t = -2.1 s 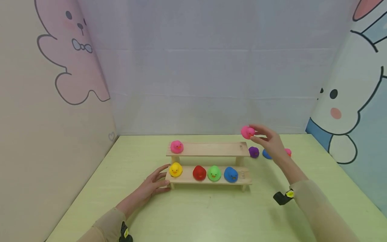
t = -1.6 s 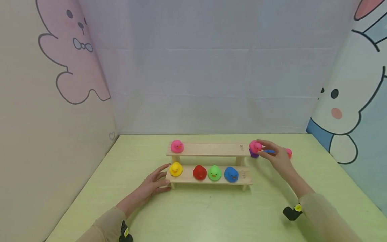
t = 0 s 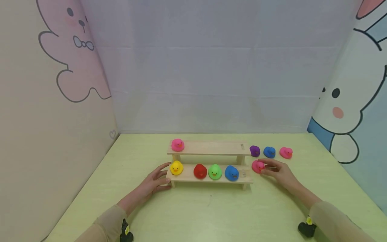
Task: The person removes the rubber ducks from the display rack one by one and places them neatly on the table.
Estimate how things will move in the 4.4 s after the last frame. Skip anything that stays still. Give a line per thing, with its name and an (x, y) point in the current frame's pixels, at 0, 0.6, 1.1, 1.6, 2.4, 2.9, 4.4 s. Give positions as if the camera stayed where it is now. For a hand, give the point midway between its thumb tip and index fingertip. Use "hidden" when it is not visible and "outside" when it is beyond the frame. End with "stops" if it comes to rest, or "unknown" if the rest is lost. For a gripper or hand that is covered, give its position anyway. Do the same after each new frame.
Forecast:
right hand: (259, 165) (259, 164) (261, 156) (254, 135) (202, 134) (182, 135) (178, 143)

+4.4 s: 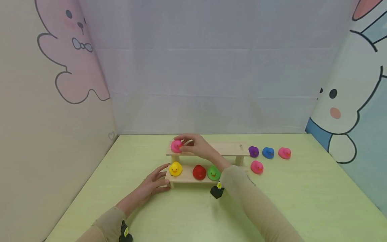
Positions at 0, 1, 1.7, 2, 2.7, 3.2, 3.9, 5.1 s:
pink rubber duck: (177, 147) (177, 146) (186, 138) (203, 134) (245, 140) (266, 151) (273, 159) (273, 166)
right hand: (177, 144) (177, 144) (187, 136) (204, 133) (248, 141) (268, 151) (275, 160) (277, 164)

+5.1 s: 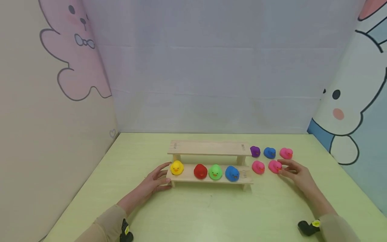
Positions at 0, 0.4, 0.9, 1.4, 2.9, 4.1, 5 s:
blue rubber duck: (232, 173) (232, 173) (232, 173) (232, 173) (232, 173) (237, 173) (260, 167)
right hand: (278, 165) (278, 165) (279, 165) (279, 165) (246, 166) (238, 172) (262, 167)

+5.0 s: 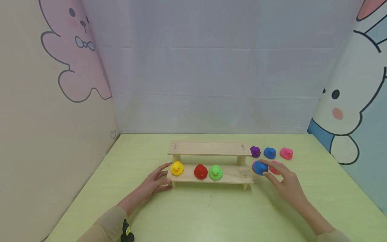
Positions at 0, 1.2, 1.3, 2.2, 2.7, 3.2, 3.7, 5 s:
blue rubber duck: (260, 167) (292, 163) (291, 164) (294, 165) stops
right hand: (262, 167) (293, 161) (292, 161) (294, 162) (296, 166) stops

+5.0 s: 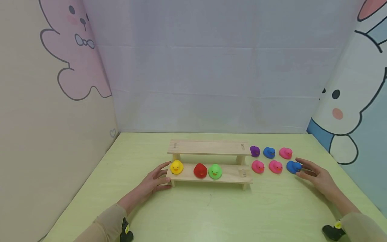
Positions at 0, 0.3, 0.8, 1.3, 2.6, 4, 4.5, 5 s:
green rubber duck: (215, 171) (215, 171) (215, 171) (215, 171) (215, 171) (215, 175) (224, 176) (235, 175)
right hand: (296, 165) (296, 165) (296, 165) (297, 157) (228, 160) (214, 175) (224, 176) (235, 174)

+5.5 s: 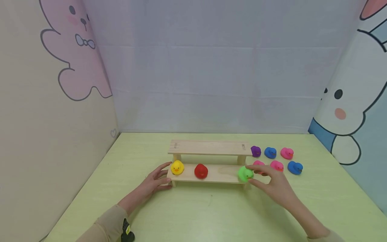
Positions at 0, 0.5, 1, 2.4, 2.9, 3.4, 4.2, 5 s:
green rubber duck: (246, 174) (257, 172) (262, 175) (266, 189) stops
right hand: (247, 173) (258, 171) (264, 175) (265, 189) (266, 188) (265, 188) (266, 188) (265, 178)

